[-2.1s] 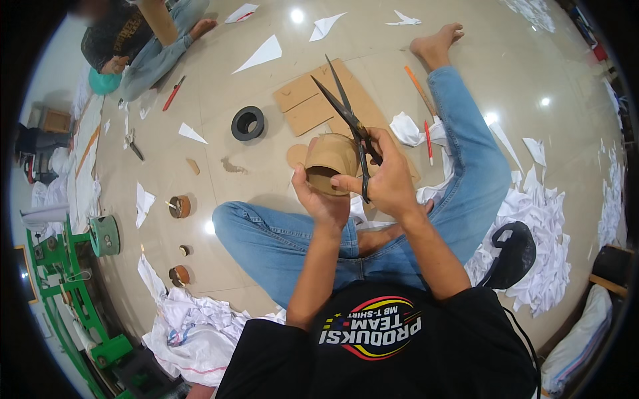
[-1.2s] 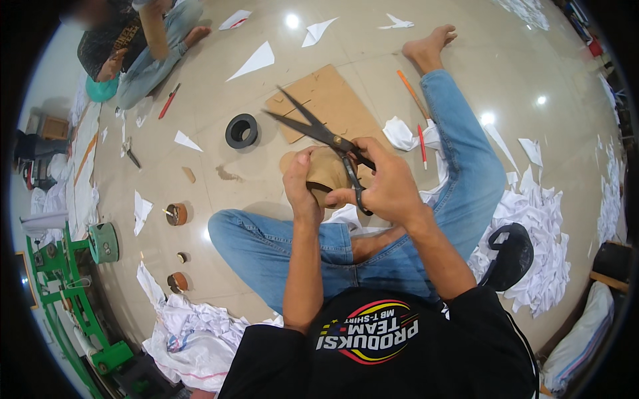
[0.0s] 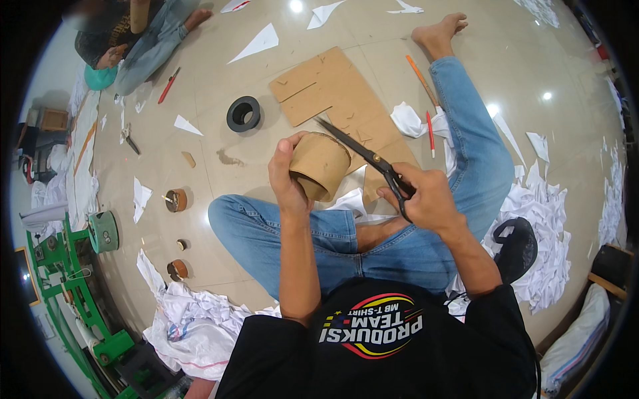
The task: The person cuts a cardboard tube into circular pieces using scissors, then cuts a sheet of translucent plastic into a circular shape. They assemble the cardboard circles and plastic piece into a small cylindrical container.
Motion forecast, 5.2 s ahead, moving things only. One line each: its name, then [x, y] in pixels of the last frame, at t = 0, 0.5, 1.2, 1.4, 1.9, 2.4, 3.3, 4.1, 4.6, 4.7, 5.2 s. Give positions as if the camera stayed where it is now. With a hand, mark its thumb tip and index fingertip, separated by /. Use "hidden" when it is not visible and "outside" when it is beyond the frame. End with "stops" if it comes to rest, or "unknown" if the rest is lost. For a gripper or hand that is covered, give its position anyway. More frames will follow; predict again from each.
black scissors: [371, 158] [364, 154] [366, 157] [366, 155] [376, 147] [364, 156] [364, 152] [363, 158] [372, 145] [370, 151] [372, 145]
left hand: [278, 142]/[310, 134] [280, 140]/[309, 132] [268, 141]/[311, 129] [268, 140]/[312, 131] [262, 143]/[307, 130] [267, 145]/[308, 129] [268, 140]/[316, 130] [269, 145]/[305, 130] [266, 145]/[305, 131] [265, 144]/[305, 130] [270, 145]/[304, 131]
right hand: [375, 199]/[393, 176] [367, 206]/[388, 165] [362, 212]/[388, 167] [366, 201]/[389, 170] [368, 204]/[394, 162] [366, 197]/[387, 172] [365, 197]/[389, 166] [358, 205]/[384, 168] [365, 202]/[390, 162] [363, 207]/[389, 162] [362, 191]/[386, 162]

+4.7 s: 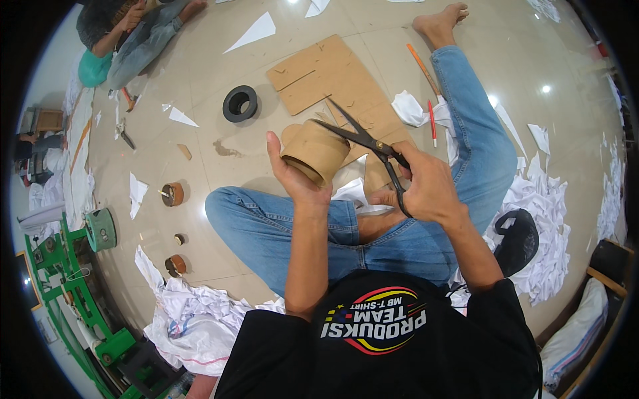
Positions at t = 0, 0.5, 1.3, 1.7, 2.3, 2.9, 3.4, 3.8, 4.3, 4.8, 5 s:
black scissors: [373, 144] [375, 137] [365, 111] [349, 111] [389, 130] [373, 146] [386, 139] [373, 144] [378, 145] [373, 149] [385, 140]
short cardboard tube with capped end: [316, 152] [319, 150] [333, 146] [336, 149] [331, 153] stops
left hand: [263, 137]/[305, 122] [269, 138]/[304, 123] [280, 147]/[309, 126] [297, 126]/[328, 124] [297, 130]/[322, 127] [303, 139]/[321, 127] [305, 138]/[322, 129] [305, 140]/[319, 130] [296, 141]/[317, 126] stops
right hand: [367, 202]/[393, 155] [366, 185]/[389, 155] [336, 167]/[363, 117] [335, 175]/[362, 121] [384, 181]/[409, 143] [388, 182]/[398, 153] [384, 192]/[405, 150] [380, 186]/[399, 153] [372, 202]/[396, 153] [377, 192]/[397, 162] [376, 192]/[400, 158]

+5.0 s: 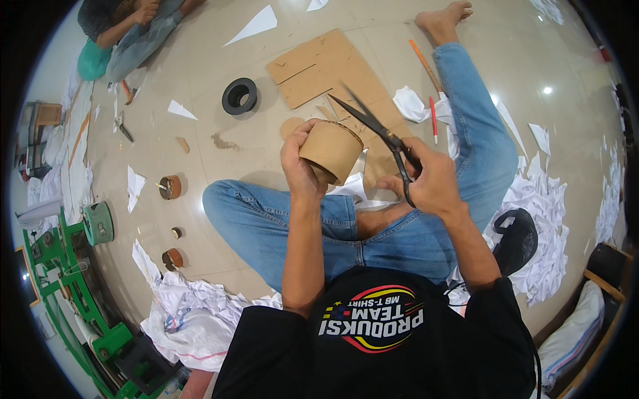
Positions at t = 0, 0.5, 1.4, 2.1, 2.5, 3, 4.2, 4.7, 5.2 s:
black scissors: [385, 135] [371, 139] [371, 144] [366, 137] [371, 141] [365, 140] [379, 125] [358, 138] [406, 105]
short cardboard tube with capped end: [330, 151] [327, 151] [323, 147] [321, 147] [318, 146] [320, 146] [315, 144] [315, 145] [307, 141]
left hand: [299, 134]/[319, 122] [297, 133]/[320, 119] [295, 135]/[312, 122] [294, 136]/[311, 120] [294, 133]/[313, 120] [292, 137]/[309, 118] [291, 133]/[308, 118] [292, 136]/[311, 118] [285, 134]/[300, 119]
right hand: [376, 186]/[400, 153] [377, 181]/[396, 144] [374, 182]/[396, 153] [371, 179]/[391, 145] [366, 188]/[392, 138] [367, 177]/[387, 149] [368, 174]/[398, 140] [363, 172]/[381, 141] [398, 128]/[418, 114]

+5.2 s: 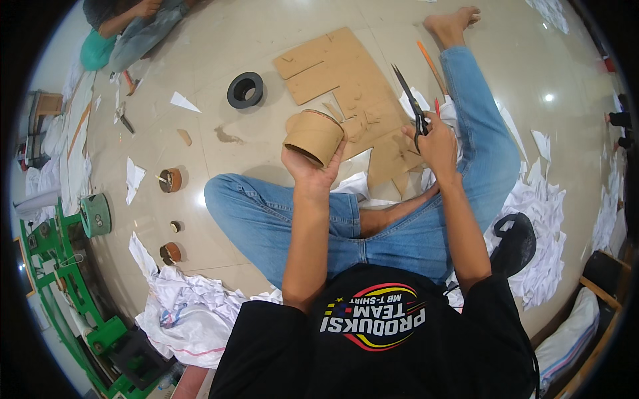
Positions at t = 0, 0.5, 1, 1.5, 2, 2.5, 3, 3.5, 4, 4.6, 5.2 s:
short cardboard tube with capped end: [313, 138] [312, 120] [295, 121] [289, 139] [322, 135] [346, 121] [341, 124] [340, 124] [340, 124] [332, 123] [332, 123]
notched flat cardboard sheet: [344, 82] [344, 82] [342, 80] [375, 59] [381, 58] stops
translucent plastic sheet: hidden hidden hidden [283, 153] [283, 153] [283, 153] [283, 153] [283, 153] [283, 153] [283, 153] [315, 165]
left hand: [292, 129]/[308, 115] [276, 113]/[295, 98] [262, 112]/[276, 99] [259, 133]/[274, 120] [296, 124]/[306, 114] [342, 131]/[330, 112] [344, 143]/[322, 117] [344, 144]/[323, 116] [344, 144]/[322, 113] [289, 150]/[276, 133] [303, 175]/[283, 168]
right hand: [404, 128]/[424, 116] [413, 138]/[428, 122] [354, 135]/[365, 101] [366, 104]/[374, 81] [330, 127]/[329, 122] [348, 141]/[355, 112] [349, 142]/[349, 119] [353, 140]/[350, 119] [352, 142]/[349, 120] [362, 126]/[366, 106] [339, 171]/[347, 150]

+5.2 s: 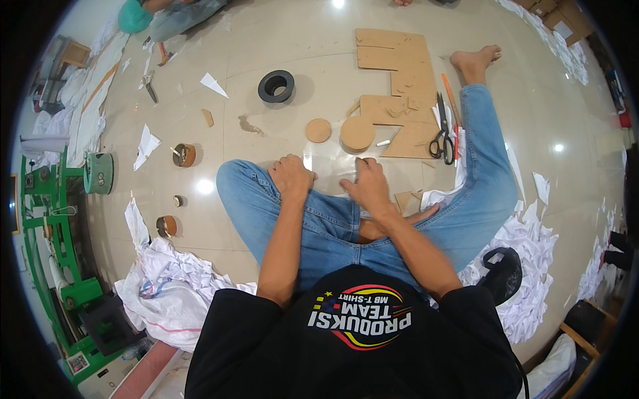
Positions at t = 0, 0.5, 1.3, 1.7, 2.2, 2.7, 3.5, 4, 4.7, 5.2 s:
translucent plastic sheet: [329, 167] [312, 161] [284, 136] [299, 122] [306, 120] [327, 127] [359, 137] [368, 115] [371, 116] [395, 105]
left hand: [313, 176]/[295, 166] [292, 147]/[282, 145] [283, 140]/[293, 132] [294, 130]/[314, 121] [315, 133]/[326, 126] [325, 137]/[337, 132] [347, 147]/[349, 148] [338, 137]/[337, 132] [348, 136]/[344, 128] [347, 124]/[357, 123]
right hand: [348, 178]/[359, 161] [335, 175]/[337, 163] [346, 141]/[348, 135] [327, 158]/[323, 147] [354, 136]/[357, 118] [357, 136]/[355, 131] [378, 152]/[377, 147] [390, 127]/[389, 122] [379, 134]/[379, 130] [396, 128]/[396, 122]

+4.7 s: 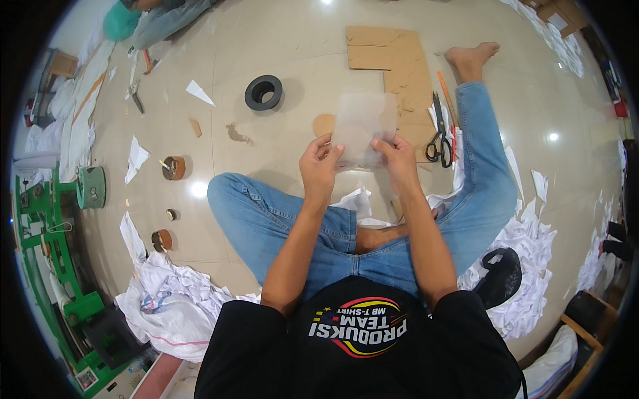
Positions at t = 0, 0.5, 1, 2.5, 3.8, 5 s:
translucent plastic sheet: [365, 129] [377, 118] [388, 116] [374, 124] [376, 124] [370, 130]
left hand: [340, 144]/[336, 136] [340, 135]/[350, 132] [339, 135]/[352, 131] [352, 139]/[338, 119] [356, 140]/[348, 121] [360, 156]/[360, 139]
right hand: [374, 141]/[373, 136] [392, 135]/[391, 128] [402, 135]/[399, 128] [388, 142]/[381, 135] [389, 140]/[381, 136] [389, 145]/[385, 141]

